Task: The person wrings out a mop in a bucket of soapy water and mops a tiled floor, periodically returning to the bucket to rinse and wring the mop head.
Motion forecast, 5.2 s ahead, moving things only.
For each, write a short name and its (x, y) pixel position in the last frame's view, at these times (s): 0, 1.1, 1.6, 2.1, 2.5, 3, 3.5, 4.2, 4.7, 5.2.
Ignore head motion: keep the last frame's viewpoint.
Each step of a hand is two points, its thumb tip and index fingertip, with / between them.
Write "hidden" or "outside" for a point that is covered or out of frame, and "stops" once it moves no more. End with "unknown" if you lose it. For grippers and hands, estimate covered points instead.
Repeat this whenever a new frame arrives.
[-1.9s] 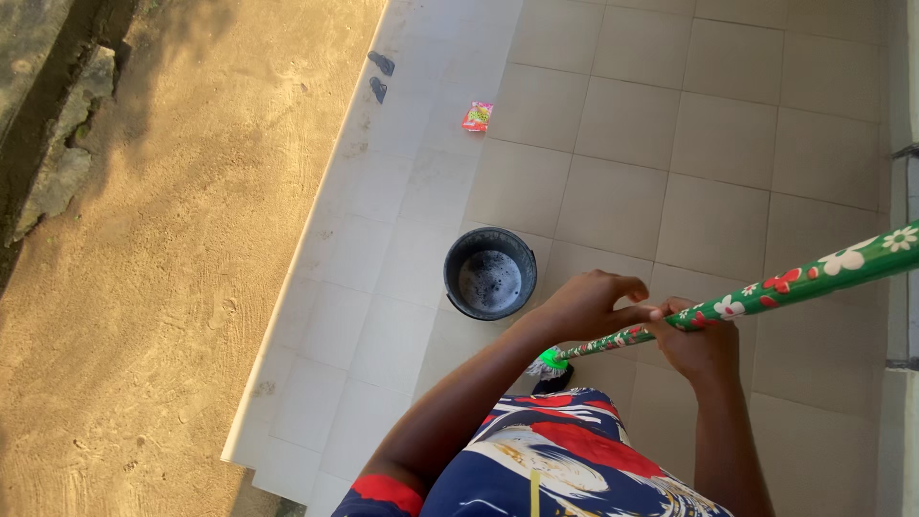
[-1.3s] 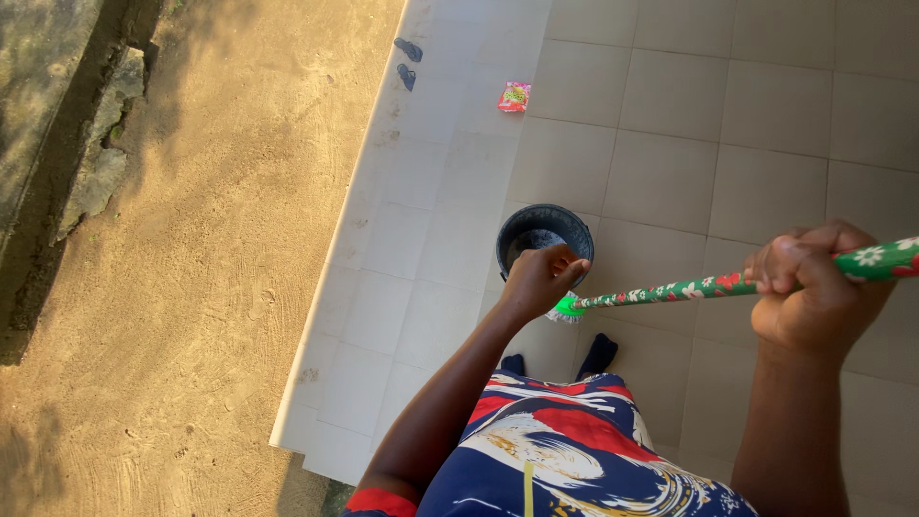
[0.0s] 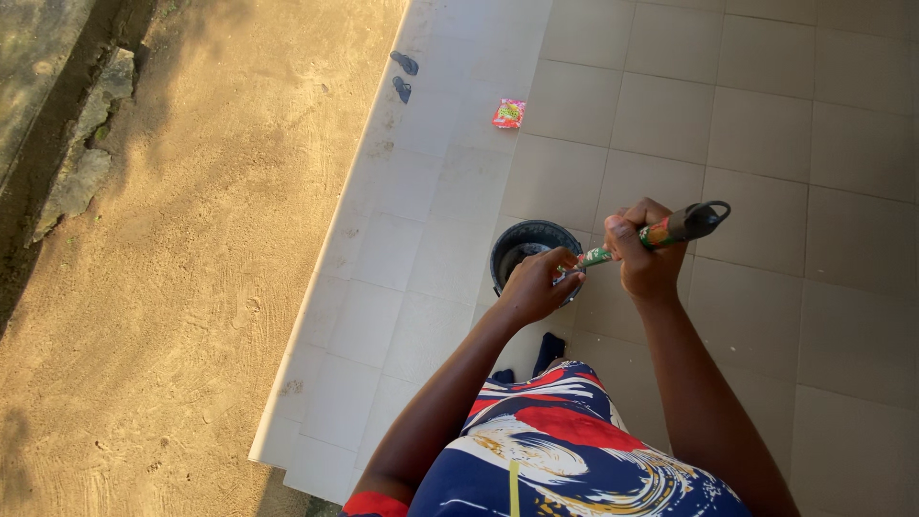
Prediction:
string mop with green floral handle: (595, 257) (600, 229) (618, 210) (557, 236) (561, 262) (575, 332) (525, 304) (523, 345) (519, 315) (520, 324)
left hand: (583, 276)/(574, 264) (608, 243)/(598, 229) (627, 230)/(617, 214) (626, 235)/(621, 221) (604, 259)/(610, 242) (526, 259)/(522, 260) (501, 265)/(502, 271) (494, 278)/(496, 285) (493, 289)/(494, 295) (498, 308)/(494, 307)
right hand: (615, 217)/(635, 239) (609, 181)/(633, 200) (640, 173)/(651, 183) (531, 270)/(539, 255) (547, 290)/(550, 281) (538, 311)/(550, 303) (527, 322)/(534, 316) (512, 320)/(515, 327) (519, 319)/(523, 322) (522, 336)/(531, 334)

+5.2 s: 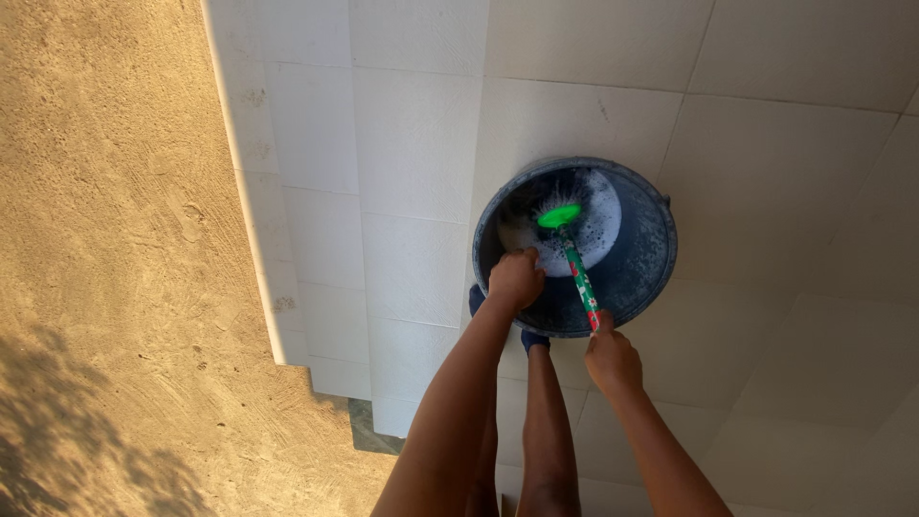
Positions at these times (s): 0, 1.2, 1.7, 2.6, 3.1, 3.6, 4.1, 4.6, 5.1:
string mop with green floral handle: (586, 294) (564, 339) (566, 351) (567, 360) (586, 362) (581, 353) (581, 384) (568, 370) (594, 318)
left hand: (543, 271)/(535, 260) (523, 259)/(570, 245) (546, 311)/(586, 309) (534, 348)/(588, 341) (565, 317)/(607, 329) (563, 324)/(608, 336) (554, 363)/(602, 386) (549, 406)/(589, 385) (594, 273)/(582, 250)
right hand: (592, 334)/(606, 310) (579, 470)/(587, 454) (600, 436)/(594, 419) (577, 264)/(570, 250) (561, 268)/(581, 212) (625, 227)/(562, 235) (643, 304)/(617, 287) (557, 289)/(544, 245) (551, 220)/(558, 210)

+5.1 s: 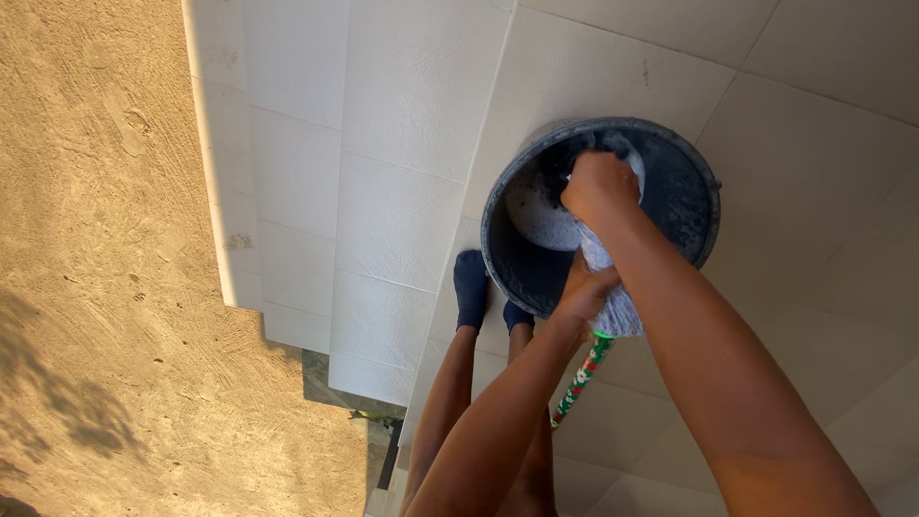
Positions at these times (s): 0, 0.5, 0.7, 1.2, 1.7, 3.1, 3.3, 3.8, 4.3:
string mop with green floral handle: (613, 316) (608, 319) (608, 339) (631, 383) (692, 442) (622, 352) (616, 358) (621, 321) (596, 342)
left hand: (627, 267)/(610, 238) (614, 268)/(609, 260) (610, 314)/(623, 311) (598, 386)/(634, 394) (637, 496)/(691, 452) (650, 268)/(632, 251) (645, 270)/(633, 258) (636, 315)/(604, 273) (616, 360)/(583, 308)
right hand: (579, 198)/(586, 187) (560, 214)/(569, 187) (587, 217)/(566, 237) (737, 323)/(669, 269) (771, 352)/(763, 328) (565, 215)/(570, 214) (563, 216)/(569, 215) (593, 186)/(607, 196) (622, 249)/(612, 239)

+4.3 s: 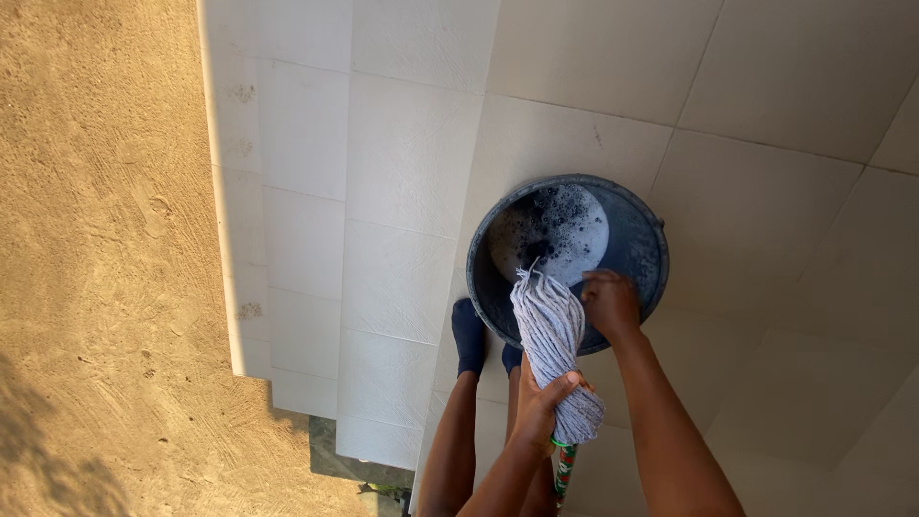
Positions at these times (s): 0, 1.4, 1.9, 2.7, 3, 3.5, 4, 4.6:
string mop with green floral handle: (560, 366) (640, 482) outside outside outside outside outside outside
left hand: (574, 378)/(550, 340) outside/(617, 497) outside outside outside outside outside outside
right hand: (586, 291)/(577, 283) (657, 483)/(640, 499) outside outside outside outside outside outside

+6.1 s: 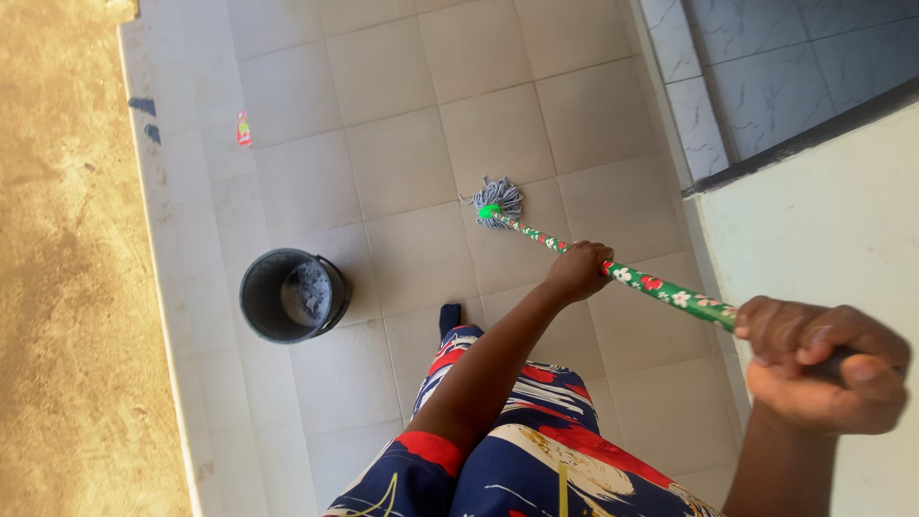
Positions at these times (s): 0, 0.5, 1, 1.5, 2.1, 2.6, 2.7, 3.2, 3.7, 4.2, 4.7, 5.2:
string mop with green floral handle: (610, 269) (511, 279) (569, 264) (589, 259) (490, 270) (587, 257) (594, 261) (494, 291) (519, 291) (657, 248) (605, 268) (556, 290)
left hand: (607, 274)/(600, 270) (515, 279)/(512, 276) (586, 266)/(582, 262) (598, 267)/(589, 264) (513, 267)/(496, 276) (608, 263)/(590, 263) (606, 268)/(595, 268) (510, 297)/(503, 297) (534, 290)/(518, 299) (669, 252)/(655, 252) (602, 274)/(598, 273) (564, 293)/(552, 295)
right hand: (859, 365)/(803, 362) (690, 344)/(673, 352) (751, 368)/(751, 383) (761, 355)/(786, 357) (635, 330)/(640, 339) (722, 357)/(748, 369) (738, 355)/(765, 364) (657, 344)/(661, 338) (684, 350)/(692, 352) (803, 353)/(827, 357) (834, 331)/(834, 330) (753, 319)/(767, 325)

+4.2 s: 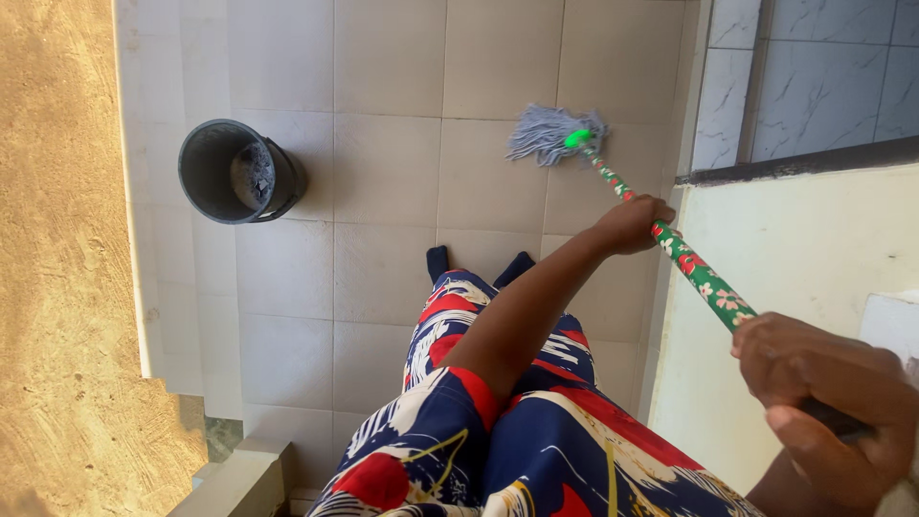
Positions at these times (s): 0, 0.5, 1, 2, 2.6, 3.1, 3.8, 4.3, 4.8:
string mop with green floral handle: (665, 236) (601, 244) (542, 255) (533, 256) (561, 245) (520, 246) (571, 274) (736, 294) (654, 299)
left hand: (675, 235)/(659, 231) (596, 242)/(592, 240) (551, 253)/(538, 252) (535, 259)/(532, 256) (586, 247)/(564, 246) (529, 252)/(521, 248) (579, 274)/(562, 274) (710, 291)/(702, 288) (618, 285)/(607, 286)
right hand: (791, 413)/(815, 423) (830, 387)/(829, 384) (745, 351)/(756, 359) (690, 389)/(709, 389) (664, 408)/(693, 414) (651, 370)/(671, 372) (759, 432)/(783, 430) outside (917, 455)/outside

